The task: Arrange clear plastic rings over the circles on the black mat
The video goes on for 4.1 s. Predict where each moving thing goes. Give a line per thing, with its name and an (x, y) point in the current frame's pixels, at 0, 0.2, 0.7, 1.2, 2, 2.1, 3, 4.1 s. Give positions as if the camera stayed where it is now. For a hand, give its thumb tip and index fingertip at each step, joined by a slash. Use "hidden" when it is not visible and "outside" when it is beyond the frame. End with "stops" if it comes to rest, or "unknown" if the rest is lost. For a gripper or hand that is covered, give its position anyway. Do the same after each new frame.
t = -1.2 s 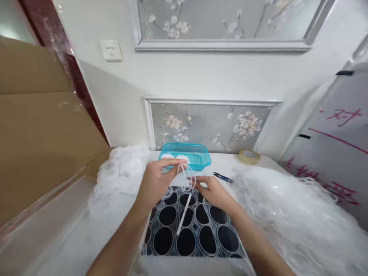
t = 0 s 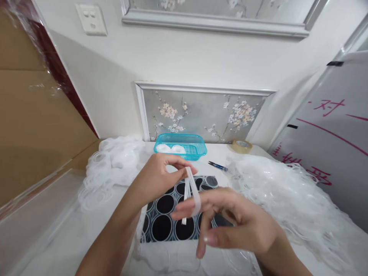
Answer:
bunch of translucent white plastic rings: (194, 190) (190, 188) (201, 189) (203, 184) (204, 170) (209, 175) (195, 169) (198, 172)
left hand: (192, 170)/(195, 172) (191, 164)/(193, 171) (206, 211)/(186, 193) (206, 203)/(205, 212) (201, 183)/(209, 181) (202, 187)/(213, 182) (191, 167)/(200, 161) (190, 198)/(193, 199)
right hand: (203, 240)/(178, 201) (199, 237)/(175, 213) (204, 209)/(199, 155) (226, 213)/(198, 161) (203, 178)/(196, 154) (204, 178)/(201, 149) (196, 189)/(189, 188) (223, 182)/(206, 155)

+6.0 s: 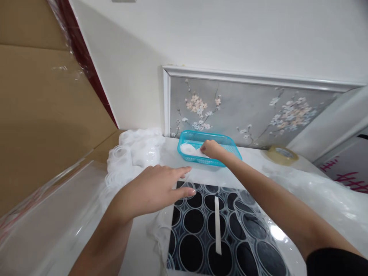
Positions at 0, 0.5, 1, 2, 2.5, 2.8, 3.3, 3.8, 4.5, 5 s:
white-handled craft knife: (217, 225) (217, 225) (217, 225) (217, 225) (217, 225) (217, 225) (217, 225) (218, 224) (282, 212) hidden
clear plastic sheet of ring cutouts: (217, 235) (217, 235) (217, 235) (217, 235) (217, 235) (217, 235) (217, 235) (217, 235) (224, 243) (366, 253)
left hand: (194, 189)/(192, 169) (192, 186)/(190, 173) (197, 187)/(196, 176) (195, 151)/(202, 154) (192, 152)/(199, 156) (193, 151)/(199, 154) (194, 146)/(205, 151) (189, 196)/(188, 194) (263, 221)/(261, 212) unknown
right hand: (203, 151)/(201, 153) (211, 149)/(207, 149) (204, 153)/(203, 145) (201, 152)/(204, 149) unknown

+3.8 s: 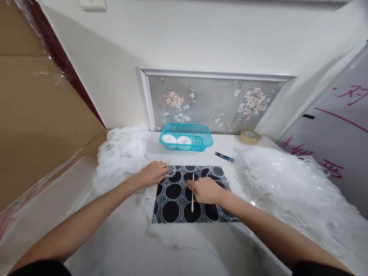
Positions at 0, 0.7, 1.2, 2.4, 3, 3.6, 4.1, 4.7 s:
white-handled craft knife: (193, 193) (221, 169) hidden (280, 127) (229, 157) (235, 148) (249, 129) (243, 171)
clear plastic sheet of ring cutouts: (194, 202) (196, 206) (259, 183) hidden hidden hidden hidden hidden
clear plastic sheet of ring cutouts: hidden hidden hidden (204, 143) (193, 185) (193, 185) (197, 168) (192, 177)
left hand: (168, 176)/(168, 174) (203, 173)/(206, 170) (264, 128)/(269, 134) unknown
right hand: (196, 189)/(191, 188) (204, 164)/(217, 168) unknown

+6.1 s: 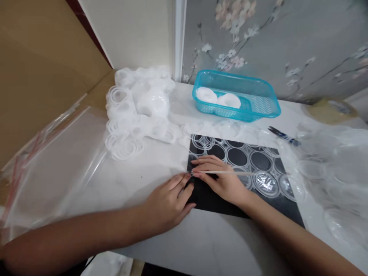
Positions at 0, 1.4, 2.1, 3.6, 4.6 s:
white-handled craft knife: (223, 172) (251, 179) outside outside (300, 216)
left hand: (195, 203)/(194, 184) (220, 216)/(217, 194) (221, 217)/(216, 195) (243, 223)/(239, 197) (273, 223)/(268, 195)
right hand: (198, 175)/(193, 174) (221, 179)/(214, 177) (297, 167)/(283, 161) (326, 169)/(311, 162) (275, 190)/(265, 183)

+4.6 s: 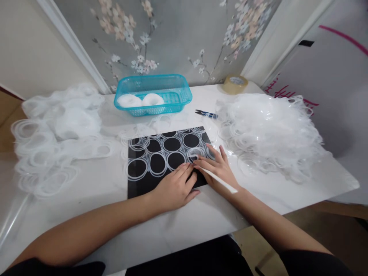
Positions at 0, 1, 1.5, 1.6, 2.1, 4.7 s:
white-handled craft knife: (216, 178) (242, 152) (247, 158) (252, 161) (246, 152) (260, 168)
left hand: (201, 192)/(196, 172) (217, 189)/(212, 169) (214, 180)/(210, 166) (214, 180)/(210, 166) (214, 177)/(212, 162) unknown
right hand: (199, 166)/(193, 164) (220, 152)/(213, 154) (226, 149)/(218, 146) (227, 148)/(220, 144) (223, 147)/(217, 146) (237, 147)/(229, 142)

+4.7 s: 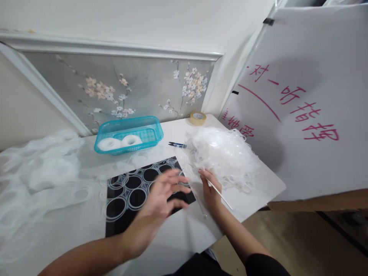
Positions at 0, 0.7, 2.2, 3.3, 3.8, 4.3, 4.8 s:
white-handled craft knife: (217, 192) (216, 186) (195, 196) (248, 148) (194, 181) (134, 198) (132, 203)
right hand: (200, 177)/(195, 172) (200, 175)/(195, 170) (190, 186)/(181, 183) (221, 152)/(219, 151) (188, 194)/(188, 197) (119, 217)/(119, 216) (114, 225)/(116, 225)

